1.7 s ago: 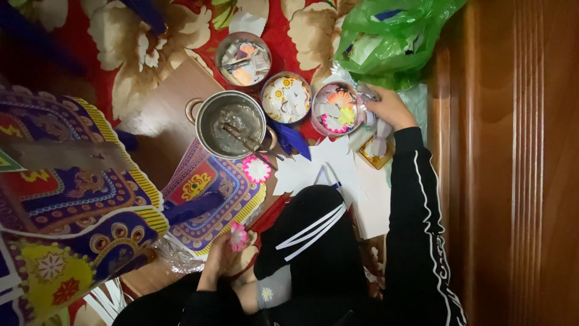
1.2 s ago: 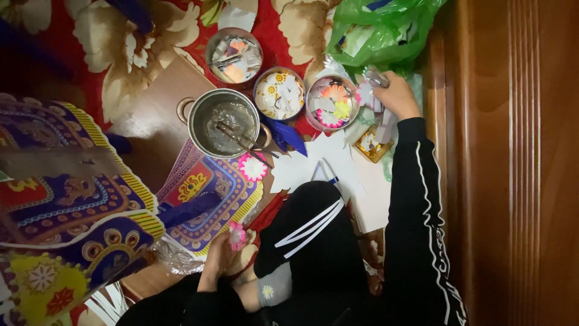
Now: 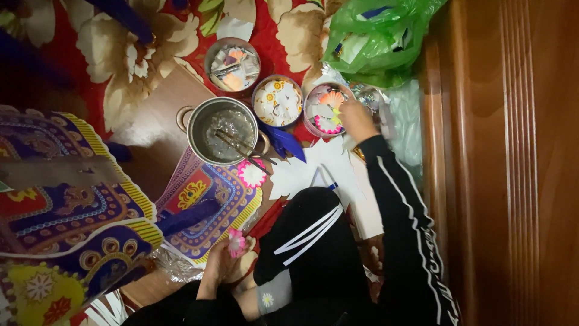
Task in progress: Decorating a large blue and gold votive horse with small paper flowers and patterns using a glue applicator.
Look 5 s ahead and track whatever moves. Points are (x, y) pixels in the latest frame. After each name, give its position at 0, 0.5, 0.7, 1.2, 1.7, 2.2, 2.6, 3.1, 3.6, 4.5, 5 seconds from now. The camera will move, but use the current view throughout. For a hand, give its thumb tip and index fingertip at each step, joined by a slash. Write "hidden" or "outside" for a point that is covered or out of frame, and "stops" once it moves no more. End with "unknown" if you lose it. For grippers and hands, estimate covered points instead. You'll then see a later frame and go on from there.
pink paper flower: (236, 243) (236, 243) (239, 242) (239, 244) (259, 279) (330, 295) (337, 304) (297, 308) outside (239, 280) (231, 257)
yellow paper flower: (337, 114) (345, 111) (348, 110) (336, 229) (334, 264) (341, 265) (347, 262) (344, 275) stops
yellow paper flower: hidden hidden hidden (336, 223) (334, 259) (342, 262) (360, 254) (341, 264) (279, 325) hidden hidden
left hand: (230, 240)/(243, 236) (229, 240)/(244, 236) (232, 241)/(244, 235) (231, 241)/(236, 234) (245, 281)/(263, 262) (325, 293)/(333, 291) (335, 298)/(338, 305) (285, 309)/(299, 299) outside/(272, 302) (236, 279)/(236, 267) (226, 258)/(228, 257)
right hand: (341, 117)/(343, 116) (338, 106)/(340, 105) (361, 110)/(358, 95) (343, 217)/(340, 207) (334, 266)/(339, 256) (350, 261)/(344, 259) (369, 252)/(365, 249) (343, 264)/(342, 262) outside/(277, 323) (244, 269)/(239, 262) (248, 184)/(243, 182)

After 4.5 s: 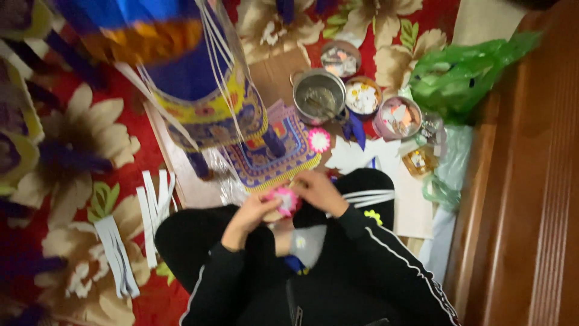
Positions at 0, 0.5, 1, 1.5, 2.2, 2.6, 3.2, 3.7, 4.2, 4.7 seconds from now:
pink paper flower: (284, 202) (278, 191) (270, 184) (264, 181) (271, 179) (271, 181) (272, 179) (263, 176) (263, 179) (273, 186)
thin wooden glue stick: (326, 109) (326, 109) (315, 121) (304, 132) (296, 193) (299, 196) (295, 191) (302, 189) (331, 108) (322, 105)
left hand: (284, 198)/(285, 192) (274, 189)/(275, 191) (268, 184)/(268, 182) (263, 187)/(261, 178) (268, 185)/(268, 175) (261, 181)/(267, 174) (265, 180)/(269, 180) (254, 180)/(261, 176) (264, 180)/(273, 168) (264, 186)/(276, 178)
right hand: (296, 190)/(294, 184) (317, 140)/(312, 138) (320, 151)/(319, 134) (314, 141)/(308, 143) (324, 208)/(316, 202) (326, 209)/(317, 202) (324, 208)/(317, 200) (330, 210)/(326, 201) (336, 121)/(341, 122) (286, 182)/(281, 184)

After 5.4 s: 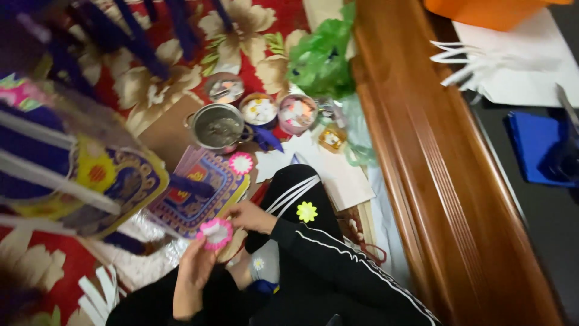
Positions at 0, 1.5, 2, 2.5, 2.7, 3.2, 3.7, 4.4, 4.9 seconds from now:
pink paper flower: (215, 234) (219, 214) (220, 213) (217, 220) (219, 225) (220, 220) (221, 217) (213, 210) (217, 210)
left hand: (205, 237)/(209, 225) (206, 217)/(216, 205) (216, 219)/(218, 206) (223, 220)/(220, 214) (227, 223)/(223, 215) (215, 220)/(216, 217) (218, 218)/(216, 212) (212, 216)/(209, 208) (212, 214)/(212, 209)
right hand: (231, 225)/(221, 223) (212, 220)/(207, 182) (226, 199)/(222, 195) (217, 219)/(216, 208) (222, 221)/(220, 214) (210, 148)/(206, 136) (202, 151)/(203, 139) (227, 210)/(203, 210) (233, 213)/(205, 211)

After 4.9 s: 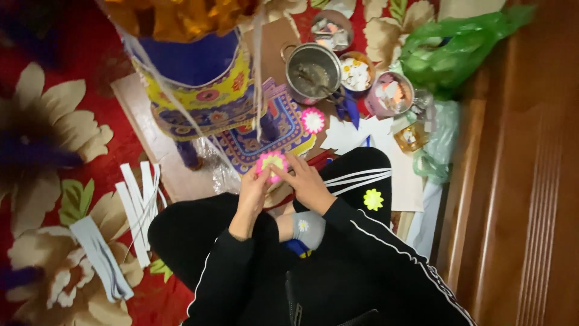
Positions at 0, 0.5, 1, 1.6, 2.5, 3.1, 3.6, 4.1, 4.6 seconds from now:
pink paper flower: (272, 167) (271, 168) (261, 175) (256, 180) (257, 184) (262, 179) (258, 178) (259, 178) (263, 178)
yellow paper flower: (272, 166) (271, 168) (261, 174) (256, 179) (258, 183) (263, 179) (259, 177) (260, 178) (264, 177)
small silver sequin: hidden hidden hidden hidden hidden (435, 120) (359, 125) (312, 151) outside
left hand: (267, 170)/(267, 163) (265, 171)/(264, 164) (256, 176)/(255, 171) (252, 180)/(254, 179) (253, 182)/(256, 184) (257, 178)/(261, 177) stops
right hand: (291, 179)/(268, 166) (301, 179)/(278, 165) (363, 151)/(360, 138) (389, 142)/(410, 145) (394, 143)/(412, 139) (435, 123)/(430, 124) (363, 128)/(362, 121) (312, 154)/(312, 152) outside

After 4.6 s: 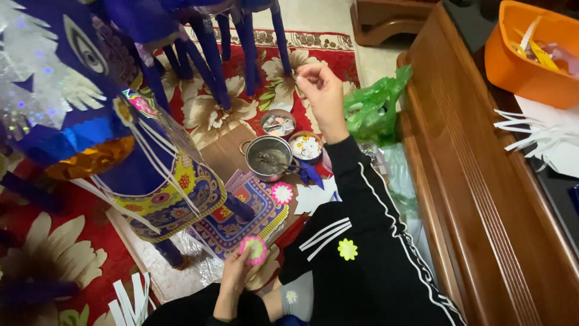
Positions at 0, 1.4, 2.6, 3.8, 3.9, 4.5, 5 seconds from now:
pink paper flower: (252, 250) (246, 251) (250, 252) (247, 252) (248, 253) (242, 243) (232, 245)
thin wooden glue stick: (279, 164) (279, 164) (279, 164) (279, 164) (279, 164) (272, 186) (265, 198)
small silver sequin: (297, 77) (244, 249) (250, 252) hidden hidden hidden hidden
left hand: (246, 249)/(252, 246) (244, 252)/(249, 248) (252, 252)/(250, 246) (241, 257)/(235, 251) (240, 257)/(231, 250) (237, 251)/(236, 244) (227, 249)/(227, 243)
right hand: (299, 81)/(300, 75) (247, 249)/(248, 247) (252, 243)/(253, 240) (253, 264)/(242, 261) (257, 240)/(246, 237) (279, 202)/(272, 187) (274, 200)/(269, 202)

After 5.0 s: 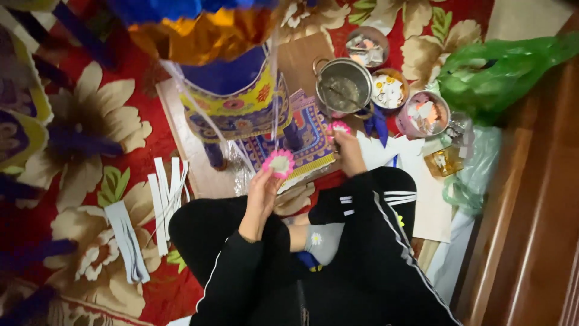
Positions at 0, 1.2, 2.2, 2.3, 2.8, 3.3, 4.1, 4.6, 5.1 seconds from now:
pink paper flower: (279, 164) (280, 162) (286, 166) (290, 165) (304, 159) (295, 135) (271, 116) outside outside
yellow paper flower: hidden hidden hidden hidden hidden (295, 136) (272, 123) outside outside
thin wooden glue stick: (327, 127) (315, 179) (368, 152) (356, 119) (338, 109) hidden hidden hidden hidden
small silver sequin: hidden hidden hidden hidden hidden (295, 139) (272, 119) outside outside
left hand: (273, 166)/(274, 160) (270, 165)/(277, 163) (275, 168)/(281, 166) (277, 168)/(284, 167) (282, 149)/(296, 152) (295, 146)/(287, 139) (260, 133)/(254, 120) outside outside
right hand: (336, 133)/(329, 133) (344, 197)/(341, 191) (375, 164)/(373, 160) (375, 138)/(372, 137) (319, 164)/(316, 162) (313, 149)/(312, 142) (284, 105)/(294, 102) outside unknown

